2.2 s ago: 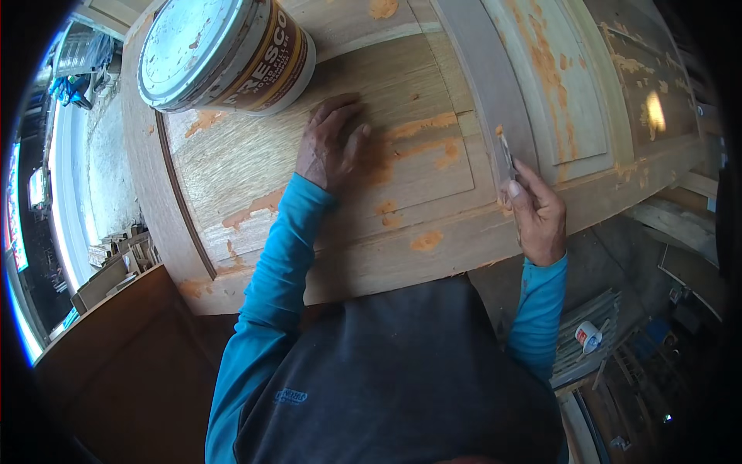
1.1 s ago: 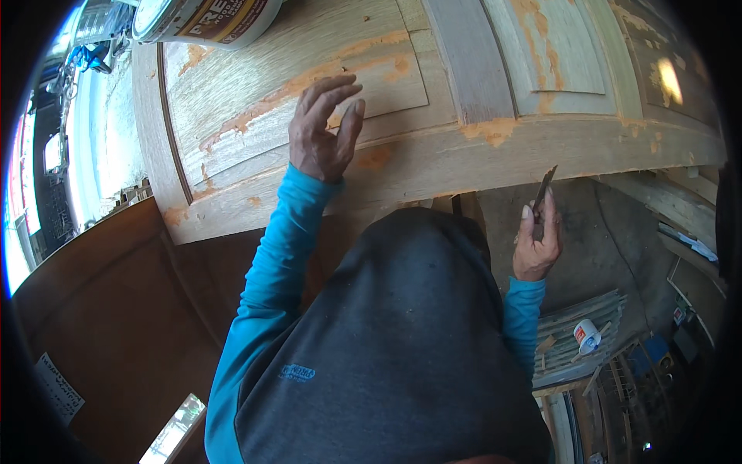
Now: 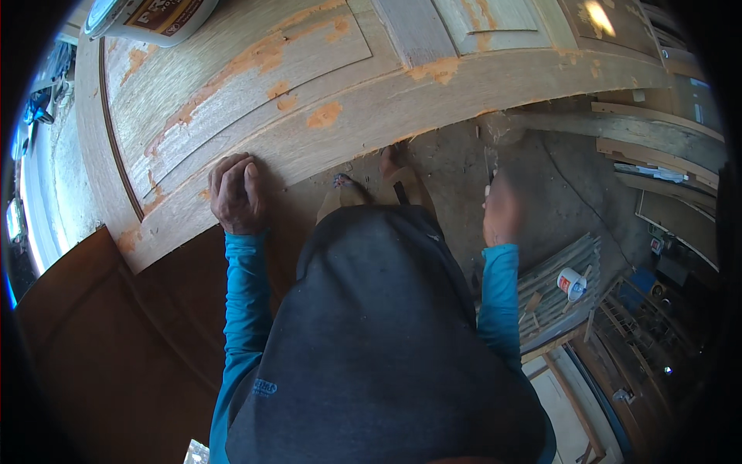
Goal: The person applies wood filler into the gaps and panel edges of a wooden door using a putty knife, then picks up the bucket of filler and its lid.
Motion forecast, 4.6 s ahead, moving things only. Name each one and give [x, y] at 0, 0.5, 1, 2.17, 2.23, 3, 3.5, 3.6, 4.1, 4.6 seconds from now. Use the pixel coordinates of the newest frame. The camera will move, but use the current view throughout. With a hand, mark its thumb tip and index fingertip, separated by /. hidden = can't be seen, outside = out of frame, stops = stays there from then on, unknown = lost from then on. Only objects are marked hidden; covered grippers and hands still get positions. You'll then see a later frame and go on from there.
metal putty knife: [489, 172] [508, 118] [434, 86] outside outside outside outside stops
left hand: [251, 164]/[250, 162] [251, 163]/[249, 161] [247, 164]/[245, 160] [228, 176]/[217, 165] stops
right hand: [489, 190]/[495, 174] [518, 128]/[527, 132] [453, 88]/[440, 90] outside outside outside outside stops

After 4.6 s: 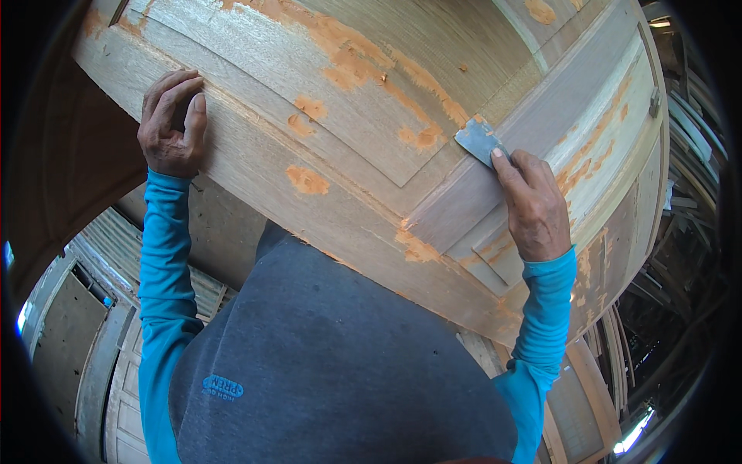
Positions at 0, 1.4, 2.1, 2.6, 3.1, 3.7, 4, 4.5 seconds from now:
metal putty knife: [486, 147] [466, 184] [458, 115] [460, 121] [458, 122] [466, 132] [443, 201] [461, 212]
left hand: [197, 97]/[198, 78] [410, 188]/[423, 155] [431, 118]/[472, 99] [432, 118]/[475, 110] [434, 112]/[469, 110] [439, 134]/[472, 112] [425, 227]/[413, 205] unknown
right hand: [515, 185]/[501, 152] [474, 199]/[462, 181] [466, 257]/[483, 251] [461, 254]/[479, 248] [462, 251]/[480, 247] [458, 250]/[478, 245] [378, 239]/[434, 218] [435, 236]/[478, 212]

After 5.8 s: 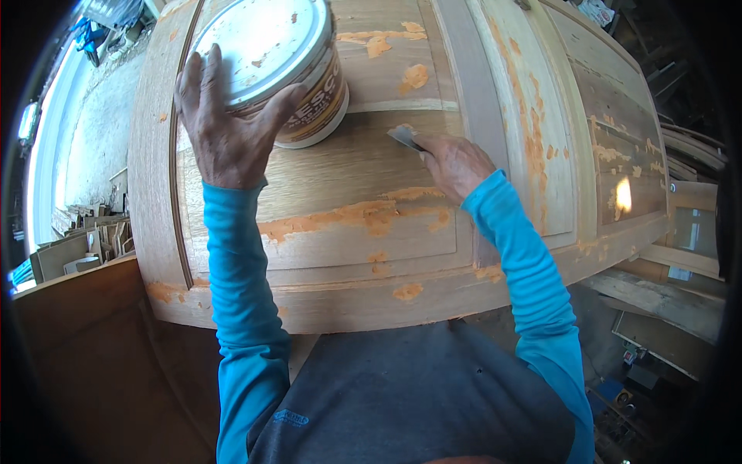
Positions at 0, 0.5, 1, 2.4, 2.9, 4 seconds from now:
metal putty knife: [412, 140] [512, 199] [540, 203] [468, 39] [471, 33] [437, 41]
left hand: [297, 92]/[218, 47] [333, 164]/[302, 123] [367, 173]/[351, 150] [356, 161]/[349, 148] stops
right hand: [429, 153]/[423, 139] [514, 220]/[518, 194] [544, 221]/[543, 197] [487, 46]/[470, 35] [494, 33]/[476, 28] [462, 42]/[439, 38]

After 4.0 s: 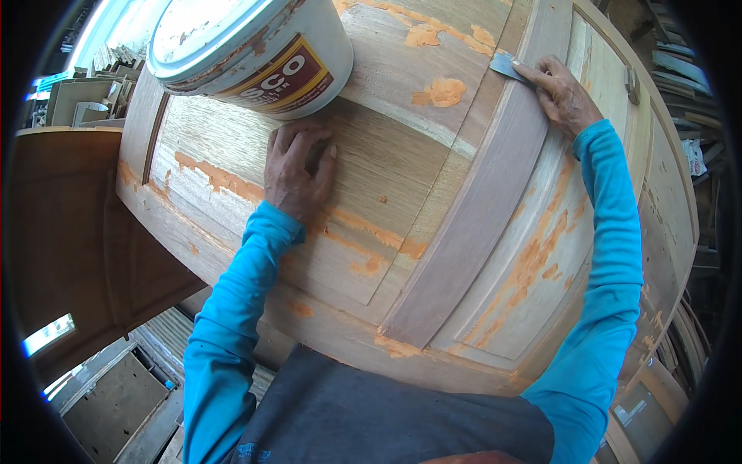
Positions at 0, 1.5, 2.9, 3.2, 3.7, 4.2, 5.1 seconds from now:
metal putty knife: [510, 67] [454, 385] [419, 402] [429, 390] [385, 387] [492, 314] [531, 68]
left hand: [328, 148]/[325, 132] [312, 159]/[315, 141] [245, 267]/[247, 263] [244, 269]/[244, 263] [239, 264]/[239, 259] [236, 253]/[230, 239] [221, 240]/[217, 230]
right hand: [539, 85]/[514, 66] [440, 390]/[462, 376] [411, 420]/[425, 409] [432, 406]/[440, 400] [390, 404]/[398, 395] [492, 339]/[499, 306] [552, 88]/[533, 66]

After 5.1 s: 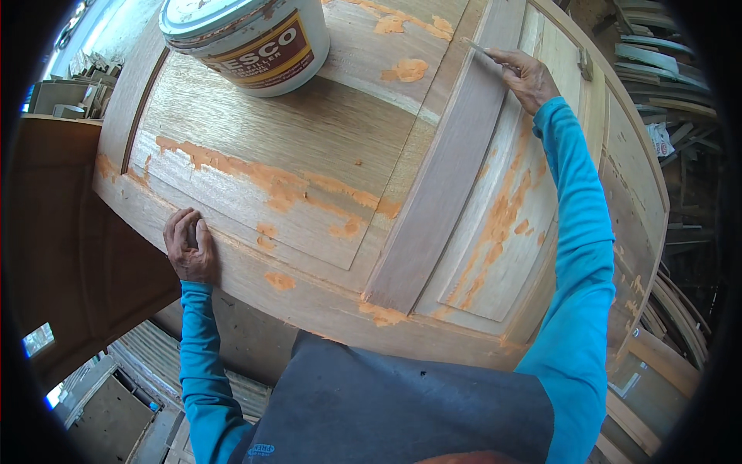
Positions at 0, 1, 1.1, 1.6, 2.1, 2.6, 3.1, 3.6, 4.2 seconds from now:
metal putty knife: [486, 52] [471, 47] [471, 47] [479, 52] [477, 45] [488, 75] [485, 147] [459, 83] [437, 27]
left hand: [199, 224]/[195, 214] [197, 224]/[194, 215] [197, 225]/[194, 216] [196, 225]/[195, 216] [197, 225]/[195, 216] [193, 222]/[192, 213] [333, 80]/[313, 43] [447, 96]/[454, 86] [428, 31]/[436, 17]
right hand: [505, 68]/[487, 50] [501, 67]/[479, 52] [503, 67]/[479, 53] [513, 64]/[488, 53] [510, 59]/[487, 46] [508, 89]/[492, 74] [492, 161]/[485, 144] [449, 130]/[456, 115] [449, 184]/[468, 166]

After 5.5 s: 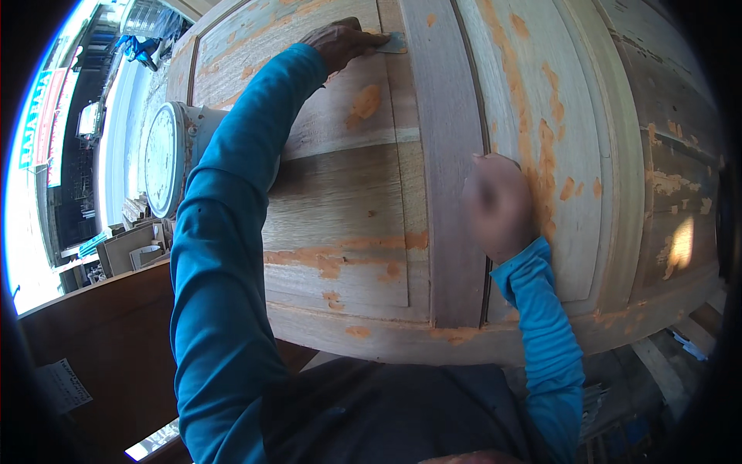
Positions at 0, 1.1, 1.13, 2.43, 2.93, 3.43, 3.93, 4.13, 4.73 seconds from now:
metal putty knife: [388, 44] [374, 43] [375, 42] [484, 319] [569, 350] [566, 351] [530, 372] [567, 360] [558, 361]
white lidded wood filler bucket: [183, 153] [183, 153] [183, 153] [225, 127] [214, 135] [214, 131] [219, 130] [210, 126] [212, 132]
left hand: [373, 49]/[384, 40] [339, 44]/[368, 40] [340, 43]/[368, 39] [149, 163]/[166, 142] [159, 175]/[169, 168] [147, 164]/[162, 153] [153, 150]/[164, 140] [150, 147]/[159, 136] [120, 163]/[123, 158]
right hand: [473, 185]/[478, 158] [475, 180]/[479, 155] [475, 180]/[479, 155] [480, 332]/[487, 303] [555, 363]/[565, 338] [554, 359]/[577, 345] [524, 373]/[534, 364] [555, 373]/[558, 366] [545, 373]/[557, 363]

